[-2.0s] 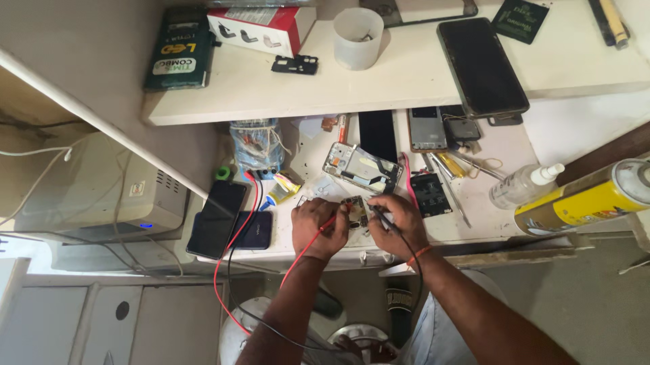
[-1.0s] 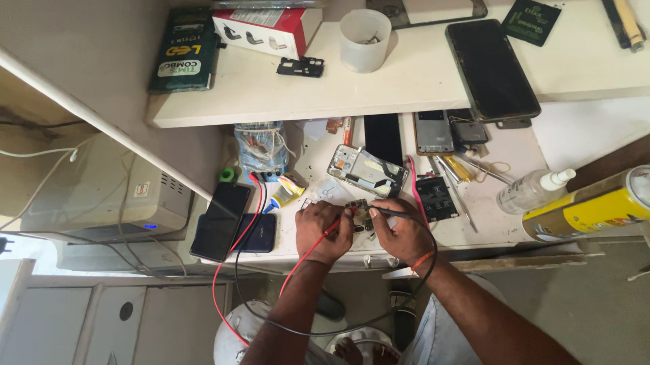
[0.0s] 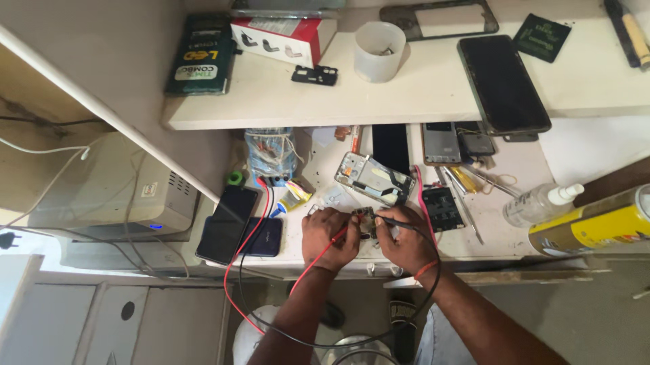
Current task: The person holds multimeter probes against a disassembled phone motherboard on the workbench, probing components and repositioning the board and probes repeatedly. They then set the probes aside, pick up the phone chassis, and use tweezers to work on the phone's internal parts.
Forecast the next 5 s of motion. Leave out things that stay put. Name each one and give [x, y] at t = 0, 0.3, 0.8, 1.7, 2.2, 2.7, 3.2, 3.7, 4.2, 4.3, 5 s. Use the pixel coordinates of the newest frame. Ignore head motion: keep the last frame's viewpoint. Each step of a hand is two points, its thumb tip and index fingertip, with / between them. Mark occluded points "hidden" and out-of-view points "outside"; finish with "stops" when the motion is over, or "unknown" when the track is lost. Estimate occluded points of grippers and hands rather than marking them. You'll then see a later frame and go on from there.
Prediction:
red multimeter probe: [340, 233] [346, 246] [336, 276] [319, 289] [326, 300] [333, 310] [328, 316] [328, 310] [335, 304] [340, 306] [342, 288]
black multimeter probe: [394, 222] [403, 237] [396, 266] [381, 281] [389, 294] [396, 304] [392, 309] [384, 312] [392, 313] [391, 310] [382, 302]
phone motherboard: [366, 223] [366, 223] [366, 223] [366, 223] [366, 223] [366, 223] [366, 223] [366, 223] [366, 277] [368, 275] [363, 283]
left hand: [356, 219]/[354, 220] [360, 233]/[358, 232] [352, 261]/[351, 261] [337, 276]/[336, 279] [342, 289]/[340, 291] [349, 298]/[348, 298] [345, 304]/[344, 304] [348, 295]/[347, 298] [356, 290]/[352, 286] [361, 295]/[360, 286] [265, 222]/[259, 213]
right hand: [379, 219]/[382, 213] [385, 233]/[387, 226] [379, 262]/[382, 255] [364, 278]/[367, 271] [369, 291]/[373, 283] [377, 299]/[380, 292] [373, 306]/[376, 294] [372, 307]/[367, 294] [385, 295]/[370, 273] [387, 293]/[373, 275] [376, 300]/[373, 291]

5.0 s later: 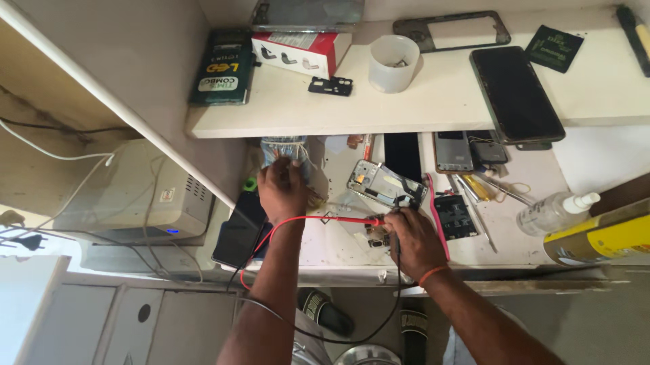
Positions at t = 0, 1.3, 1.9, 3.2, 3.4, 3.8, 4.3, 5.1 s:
red multimeter probe: [360, 221] [365, 250] [358, 272] [342, 254] [341, 256] [340, 255] [343, 262] [354, 270]
black multimeter probe: [395, 231] [391, 247] [389, 256] [387, 283] [388, 286] [384, 272] [386, 278] [389, 258]
phone motherboard: [377, 232] [370, 248] [369, 257] [369, 267] [370, 270] [371, 268] [369, 274] [372, 265]
left hand: [293, 166]/[287, 160] [341, 232]/[340, 221] [373, 275]/[370, 250] [361, 253]/[360, 240] [358, 255]/[358, 243] [357, 254]/[358, 243] [362, 263]/[362, 251] [348, 265]/[353, 246]
right hand: [390, 231]/[387, 222] [387, 248]/[382, 236] [381, 254]/[378, 238] [373, 276]/[371, 246] [374, 278]/[371, 247] [377, 279]/[377, 244] [378, 276]/[374, 248] [383, 268]/[379, 256]

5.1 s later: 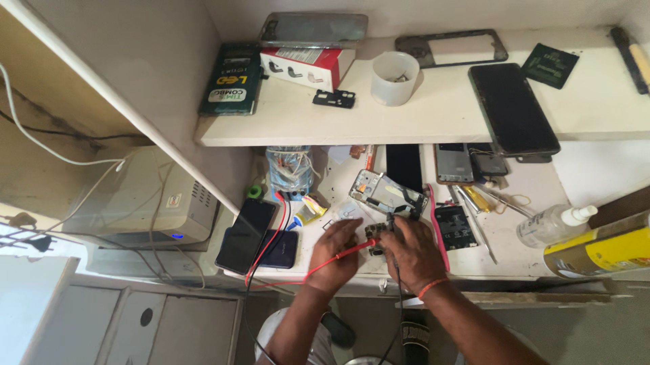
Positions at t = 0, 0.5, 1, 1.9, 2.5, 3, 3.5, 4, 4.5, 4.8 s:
red multimeter probe: [359, 246] [360, 229] [367, 230] [364, 232] [352, 248] [348, 232] [349, 234] [349, 236] [346, 245] [357, 248]
left hand: [353, 241]/[358, 222] [294, 161]/[288, 170] [291, 159]/[284, 177] [292, 164]/[292, 182] [375, 239]/[376, 225] [357, 224]/[370, 217] [359, 226]/[370, 219] [358, 230]/[367, 221] [369, 239]/[378, 231] [370, 253]/[363, 230]
right hand: [386, 245]/[383, 234] [390, 245]/[389, 235] [393, 247]/[393, 238] [394, 251]/[392, 243] [390, 249]/[389, 223] [384, 249]/[387, 213] [382, 250]/[385, 215] [382, 250]/[386, 216] [391, 253]/[383, 226] [386, 251]/[383, 235]

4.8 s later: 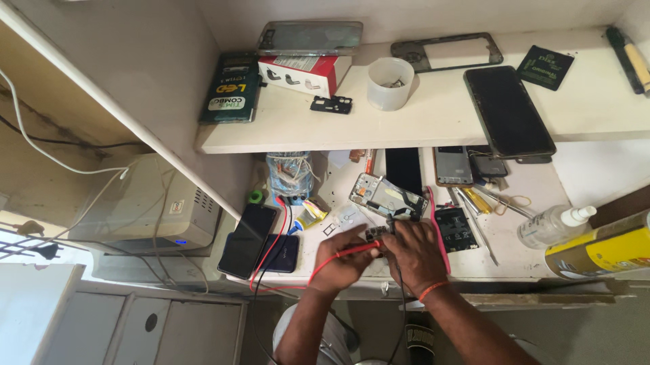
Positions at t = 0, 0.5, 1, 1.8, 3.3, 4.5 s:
red multimeter probe: [360, 248] [355, 238] [358, 234] [362, 235] [370, 241] [367, 248]
phone motherboard: [377, 238] [375, 241] [375, 241] [378, 243] [387, 247] [385, 250]
left hand: [373, 253]/[366, 231] [291, 216]/[294, 210] [282, 176]/[279, 177] [297, 176]/[289, 179] [305, 194]/[296, 183] [328, 228]/[324, 212]
right hand: [389, 251]/[385, 236] [382, 248]/[382, 236] [384, 249]/[383, 238] [389, 252]/[386, 239] [398, 256]/[395, 244] [394, 256]/[393, 244]

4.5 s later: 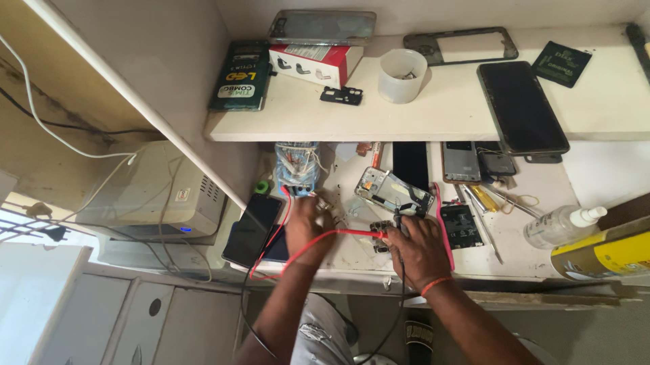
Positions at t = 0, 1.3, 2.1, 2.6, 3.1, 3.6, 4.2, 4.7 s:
red multimeter probe: [364, 233] [346, 217] [351, 222] [353, 221] [353, 222] [354, 221] [358, 229] [360, 233]
black multimeter probe: [398, 229] [391, 247] [393, 246] [394, 246] [395, 247] [396, 246] [416, 247] [414, 245]
left hand: [324, 212]/[322, 196] [358, 218]/[360, 212] [366, 220]/[367, 216] [368, 221]/[369, 217] [370, 221]/[370, 215] [370, 220]/[368, 213] [373, 228]/[373, 227] [377, 229]/[376, 229]
right hand: [390, 242]/[389, 230] [380, 245]/[382, 211] [381, 247]/[386, 213] [382, 248]/[385, 216] [383, 248]/[383, 217] [384, 245]/[387, 214] [409, 238]/[409, 225] [405, 241]/[408, 229]

